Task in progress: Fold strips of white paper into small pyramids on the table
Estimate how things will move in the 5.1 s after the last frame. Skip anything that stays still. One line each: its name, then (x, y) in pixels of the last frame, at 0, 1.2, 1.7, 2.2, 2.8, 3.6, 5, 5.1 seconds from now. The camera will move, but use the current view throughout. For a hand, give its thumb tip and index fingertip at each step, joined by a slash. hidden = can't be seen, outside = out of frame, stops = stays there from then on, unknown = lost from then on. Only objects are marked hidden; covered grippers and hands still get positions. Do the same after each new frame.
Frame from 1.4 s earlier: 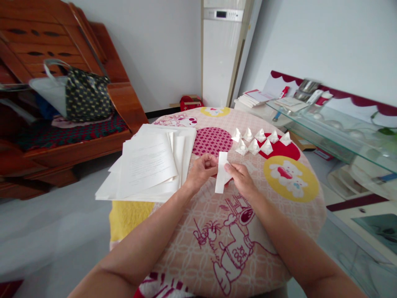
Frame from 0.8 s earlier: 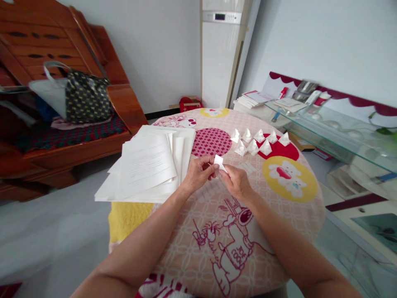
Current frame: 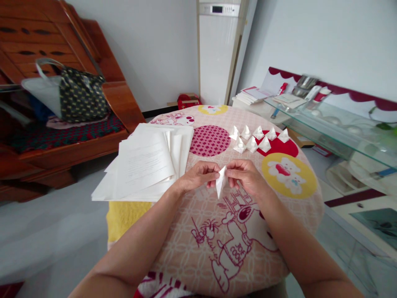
small folded white paper: (221, 180) (222, 177) (223, 179) (225, 176) (224, 176) (229, 175) (222, 175) (222, 175)
left hand: (224, 176)/(218, 182) (226, 173)/(221, 167) (223, 173)/(219, 176) (223, 167)/(220, 163) (225, 165)/(219, 171) (225, 177)/(222, 177) (226, 172)/(220, 170) (226, 173)/(220, 171)
right hand: (225, 173)/(226, 174) (223, 169)/(228, 176) (223, 170)/(227, 176) (226, 170)/(226, 173) (231, 159)/(229, 171) (235, 158)/(239, 167) (227, 166)/(225, 166) (227, 166)/(225, 169)

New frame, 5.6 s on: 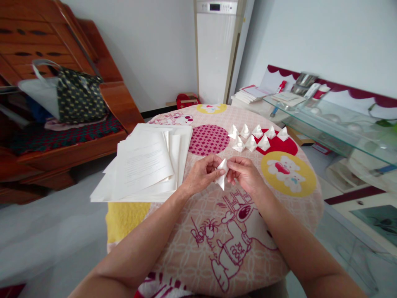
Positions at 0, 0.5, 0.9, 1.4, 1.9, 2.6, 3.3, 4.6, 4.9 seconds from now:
left hand: (228, 171)/(223, 167) (226, 174)/(222, 173) (224, 169)/(218, 174) (226, 173)/(219, 169) (223, 172)/(219, 175) (221, 168)/(220, 165) (223, 165)/(221, 163) (218, 160)/(209, 172) (219, 163)/(211, 169)
right hand: (227, 164)/(226, 169) (225, 167)/(226, 171) (225, 168)/(226, 172) (225, 167)/(227, 171) (224, 168)/(227, 172) (224, 170)/(224, 170) (228, 161)/(230, 171) (228, 166)/(231, 171) (232, 162)/(235, 167)

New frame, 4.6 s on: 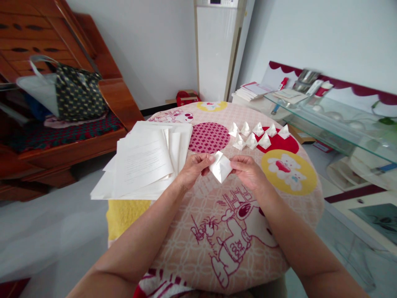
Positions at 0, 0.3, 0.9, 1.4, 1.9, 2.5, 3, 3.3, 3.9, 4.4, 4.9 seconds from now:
left hand: (218, 157)/(209, 170) (219, 161)/(212, 167) (221, 165)/(220, 153) (223, 166)/(218, 152) (224, 166)/(222, 158) (220, 161)/(217, 155) (213, 154)/(210, 147) (213, 155)/(210, 147) (223, 165)/(221, 150) (221, 165)/(217, 164) (219, 166)/(215, 163)
right hand: (229, 164)/(231, 169) (232, 160)/(235, 165) (226, 170)/(229, 174) (224, 167)/(223, 167) (224, 166)/(226, 171) (226, 162)/(227, 164) (221, 165)/(221, 168) (220, 164)/(222, 172) (227, 163)/(228, 167) (231, 161)/(233, 164) (230, 162)/(232, 167)

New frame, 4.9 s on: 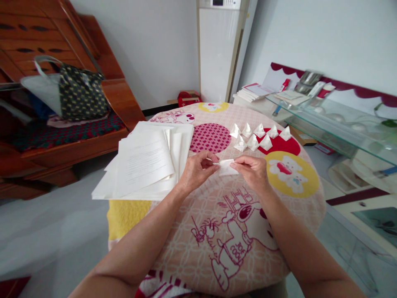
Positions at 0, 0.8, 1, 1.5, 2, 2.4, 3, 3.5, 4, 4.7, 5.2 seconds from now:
small folded white paper: (227, 167) (226, 169) (226, 169) (226, 170) (222, 178) (222, 177) (216, 165) (215, 163) (221, 177) (222, 168) (217, 165)
left hand: (220, 168)/(216, 165) (219, 170)/(215, 170) (219, 170)/(216, 166) (223, 165)/(214, 170) (225, 168)/(216, 175) (223, 167)/(217, 172) (216, 157)/(210, 164) (212, 155)/(207, 161) (222, 166)/(215, 171) (221, 160)/(211, 169) (216, 155)/(208, 167)
right hand: (231, 164)/(233, 169) (230, 165)/(233, 172) (231, 165)/(233, 170) (231, 165)/(232, 167) (224, 170)/(227, 173) (224, 171)/(226, 175) (220, 168)/(219, 172) (214, 174)/(217, 181) (222, 167)/(225, 171) (227, 162)/(229, 166) (224, 164)/(227, 169)

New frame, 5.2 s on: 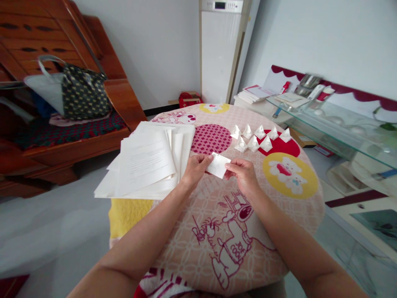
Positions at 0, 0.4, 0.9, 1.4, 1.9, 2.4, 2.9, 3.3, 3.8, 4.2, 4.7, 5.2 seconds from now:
small folded white paper: (218, 166) (218, 179) (216, 177) (219, 180) stops
left hand: (217, 156)/(209, 167) (220, 167)/(209, 174) (215, 166)/(219, 166) (217, 177)/(223, 178) (215, 178)/(219, 180) (215, 188)/(220, 183) (215, 185)/(217, 186) (214, 182)/(215, 184) (214, 174)/(213, 176) stops
right hand: (225, 165)/(228, 170) (223, 174)/(226, 179) (220, 182)/(224, 184) (227, 181)/(228, 186) (228, 185)/(227, 189) (226, 186)/(222, 187) (225, 184)/(225, 188) (226, 181)/(226, 188) (227, 177)/(228, 183) (228, 176)/(228, 181) (229, 176)/(229, 179) (233, 176)/(232, 179)

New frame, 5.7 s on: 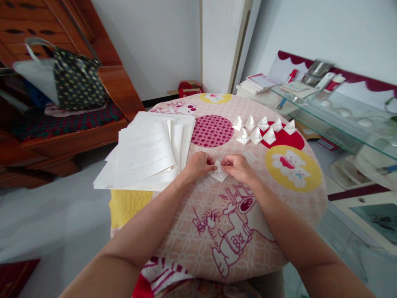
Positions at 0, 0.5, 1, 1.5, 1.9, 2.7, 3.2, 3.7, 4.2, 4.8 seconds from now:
small folded white paper: (218, 172) (218, 172) (218, 172) (216, 170) (215, 168) (219, 172) (218, 171) (219, 172) (221, 168) (226, 156)
left hand: (215, 168)/(211, 170) (207, 171)/(207, 174) (206, 170)/(205, 172) (205, 171)/(204, 173) (205, 164)/(210, 165) (213, 170)/(215, 166) (206, 171)/(215, 163) (220, 166)/(213, 167) (222, 162)/(215, 165) (224, 156)/(218, 159)
right hand: (224, 169)/(222, 168) (222, 169)/(221, 168) (220, 170)/(221, 169) (214, 169)/(218, 167) (209, 168)/(216, 164) (223, 170)/(222, 170) (232, 170)/(229, 170) (231, 170)/(229, 170) (232, 162)/(233, 165) (225, 160)/(228, 162)

